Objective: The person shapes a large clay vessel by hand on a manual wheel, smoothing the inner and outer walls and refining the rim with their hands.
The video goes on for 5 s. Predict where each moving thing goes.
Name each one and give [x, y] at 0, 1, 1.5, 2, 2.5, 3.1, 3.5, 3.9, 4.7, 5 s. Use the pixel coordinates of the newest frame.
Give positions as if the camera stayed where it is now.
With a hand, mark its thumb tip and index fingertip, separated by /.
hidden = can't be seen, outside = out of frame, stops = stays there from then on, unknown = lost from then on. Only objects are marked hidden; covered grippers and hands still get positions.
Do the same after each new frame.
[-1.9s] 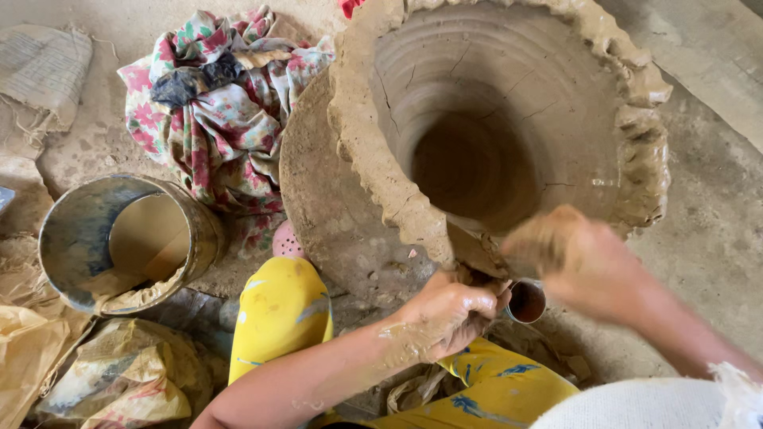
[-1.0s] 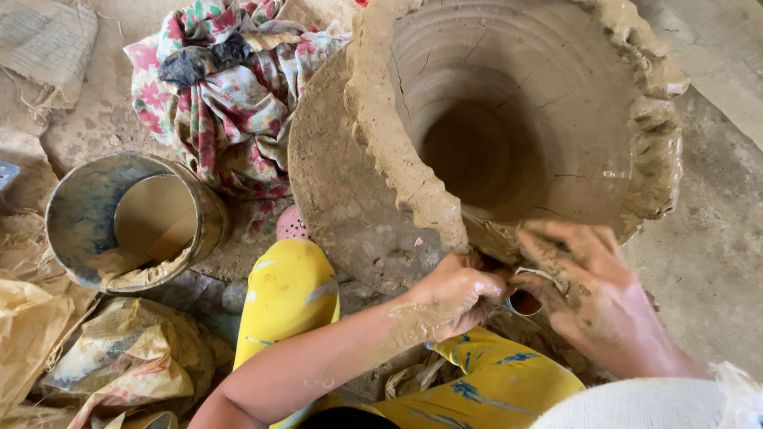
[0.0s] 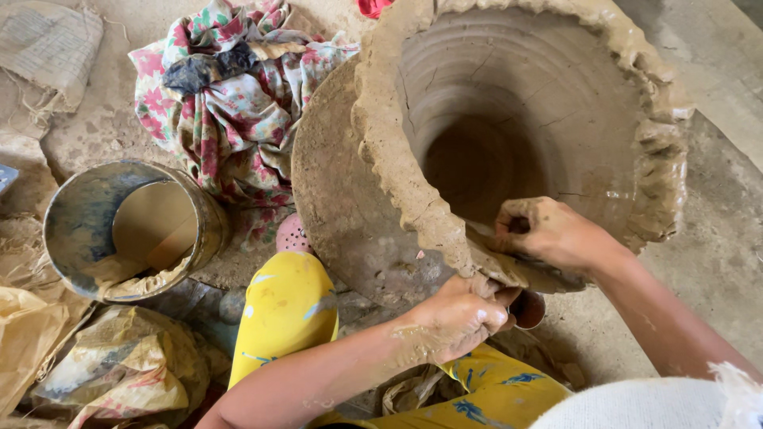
large clay vessel: [515, 133] [547, 111] [538, 115] [531, 133] [528, 120] [582, 108] [543, 142] [575, 213] hidden hidden
left hand: [500, 319]/[522, 285] [493, 182]/[503, 172] [488, 179]/[526, 174] [490, 209]/[584, 131] [477, 175]/[490, 139] [464, 171]/[524, 89] [443, 184]/[476, 157] [500, 293]/[570, 230] outside/[638, 399] outside
right hand: [502, 241]/[502, 238] [573, 238]/[539, 237] [516, 183]/[509, 178] [554, 243]/[563, 231] [529, 226]/[530, 214] [450, 229]/[476, 190] outside/[633, 423] outside outside outside

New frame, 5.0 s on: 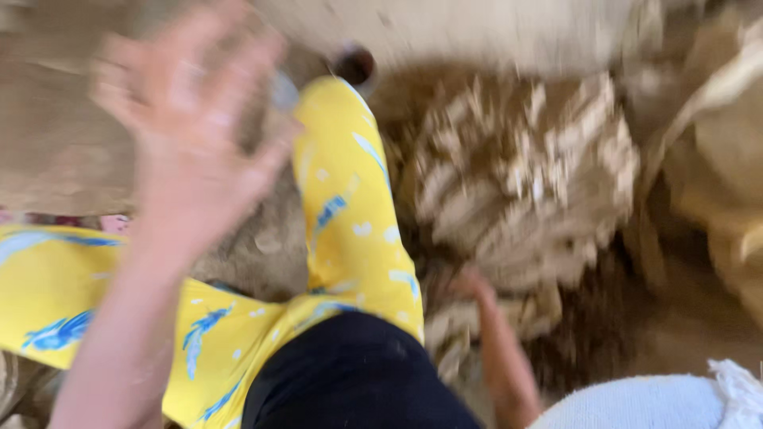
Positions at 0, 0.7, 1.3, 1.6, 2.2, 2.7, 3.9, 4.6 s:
large clay vessel: hidden [19, 1] [19, 1] [19, 1] [19, 1] outside outside outside
thick clay coil: hidden [258, 158] [330, 183] [297, 173] [331, 173] outside [169, 28] [160, 11]
left hand: [294, 141]/[275, 68] [286, 209]/[243, 135] [321, 259]/[299, 181] [306, 234]/[293, 192] [331, 254]/[304, 169] [140, 74]/[133, 58] [162, 95]/[123, 43] [105, 62]/[118, 44]
right hand: [467, 278]/[482, 267] [314, 171]/[304, 133] [323, 136]/[316, 99] [318, 125]/[316, 94] [334, 114]/[337, 99] outside [166, 11]/outside [165, 13]/outside

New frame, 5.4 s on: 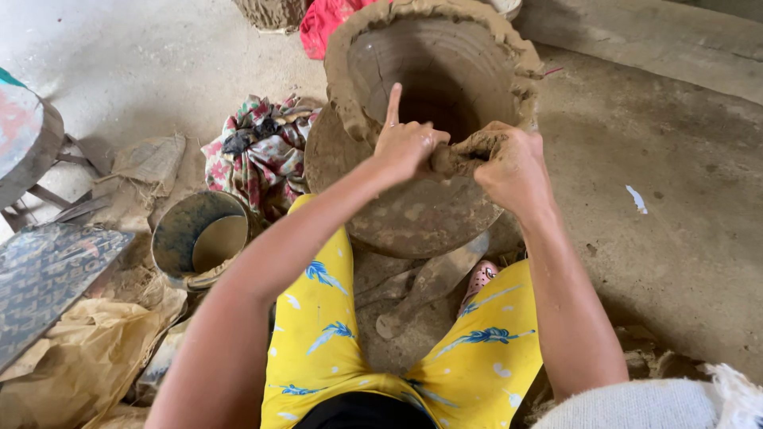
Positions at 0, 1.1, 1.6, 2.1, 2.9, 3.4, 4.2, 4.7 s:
large clay vessel: [432, 89] [418, 111] stops
round pottery wheel: [405, 167] [405, 167] [405, 167] [405, 167] [405, 167] [405, 167] [394, 181] [403, 177]
left hand: [424, 149]/[445, 140] [423, 153]/[422, 165] unknown

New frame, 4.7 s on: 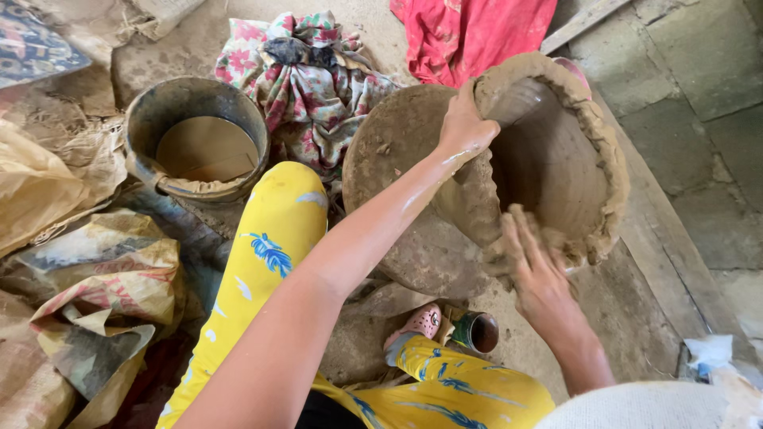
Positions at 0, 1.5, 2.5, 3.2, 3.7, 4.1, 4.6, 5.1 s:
large clay vessel: [536, 161] [524, 141] [524, 157] [536, 151] [535, 151] [531, 158] [528, 153] [537, 147]
round pottery wheel: [439, 191] [423, 183] [429, 196] [435, 199] [438, 202] stops
left hand: [489, 127]/[468, 76] [471, 113]/[456, 53] [474, 56]/[421, 7] [468, 118]/[448, 77] [471, 142]/[439, 100] [508, 93]/[468, 30] [483, 138]/[487, 65] [492, 157]/[479, 84]
right hand: [525, 279]/[517, 221] [536, 251]/[522, 204] [548, 252]/[506, 202] [509, 203]/[512, 183] [496, 195]/[497, 180] [508, 245]/[488, 190] [505, 251]/[502, 192] [483, 226]/[509, 188]

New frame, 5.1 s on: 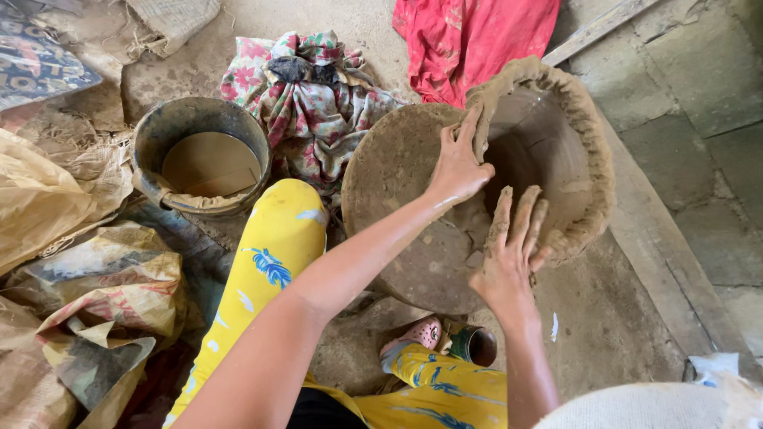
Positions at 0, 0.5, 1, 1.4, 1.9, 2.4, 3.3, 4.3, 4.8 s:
large clay vessel: [531, 161] [534, 155] [535, 153] [530, 141] [521, 148] [497, 143] [445, 155] [457, 163] [453, 161]
round pottery wheel: [439, 209] [444, 198] [456, 200] [464, 197] [473, 203] [469, 203] [438, 217] [437, 214] [426, 207]
left hand: [486, 169]/[474, 99] [508, 122]/[457, 74] [482, 132]/[484, 74] [486, 136]/[461, 93] [452, 87]/[406, 54] [403, 112]/[380, 59] [373, 174]/[307, 166] [383, 242]/[399, 199] [442, 267]/[458, 226]
right hand: [477, 238]/[502, 201] [473, 246]/[513, 207] [507, 247]/[528, 205] [500, 227]/[532, 185] [516, 231]/[530, 173] [507, 217]/[505, 162] [428, 226]/[426, 172] [464, 215]/[509, 152] [523, 181]/[540, 195]

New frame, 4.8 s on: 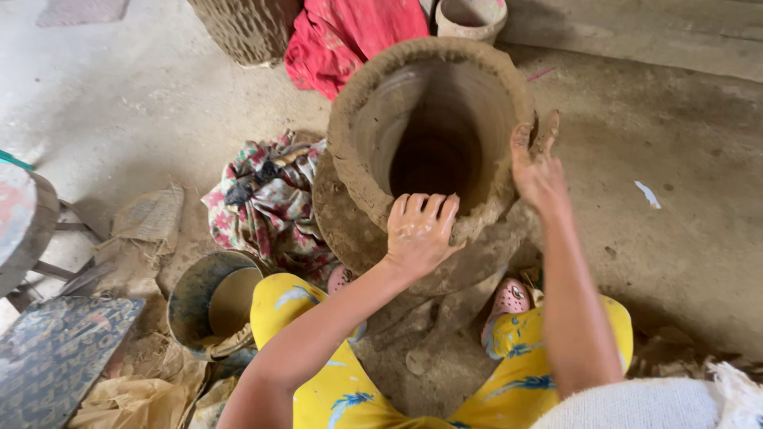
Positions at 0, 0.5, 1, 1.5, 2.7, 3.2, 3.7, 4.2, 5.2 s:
large clay vessel: [429, 141] [455, 147] [446, 129] [443, 127] [513, 109] [541, 113] [531, 83] [551, 78] [537, 95]
round pottery wheel: [422, 197] [436, 208] [426, 197] [430, 202] [481, 188] [494, 190] [483, 168] [491, 166] [462, 143]
left hand: [462, 249]/[454, 203] [460, 264]/[478, 178] [464, 207]/[494, 149] [456, 204]/[490, 154] [456, 223]/[501, 137] [411, 98]/[390, 89] [432, 117]/[433, 107] [455, 122]/[448, 108] outside
right hand: [515, 125]/[559, 125] [610, 118]/[637, 134] [546, 151]/[585, 148] [567, 119]/[619, 118] [679, 75]/[701, 86] [707, 124]/[690, 140] [643, 131]/[676, 156] [524, 209]/[516, 233] outside

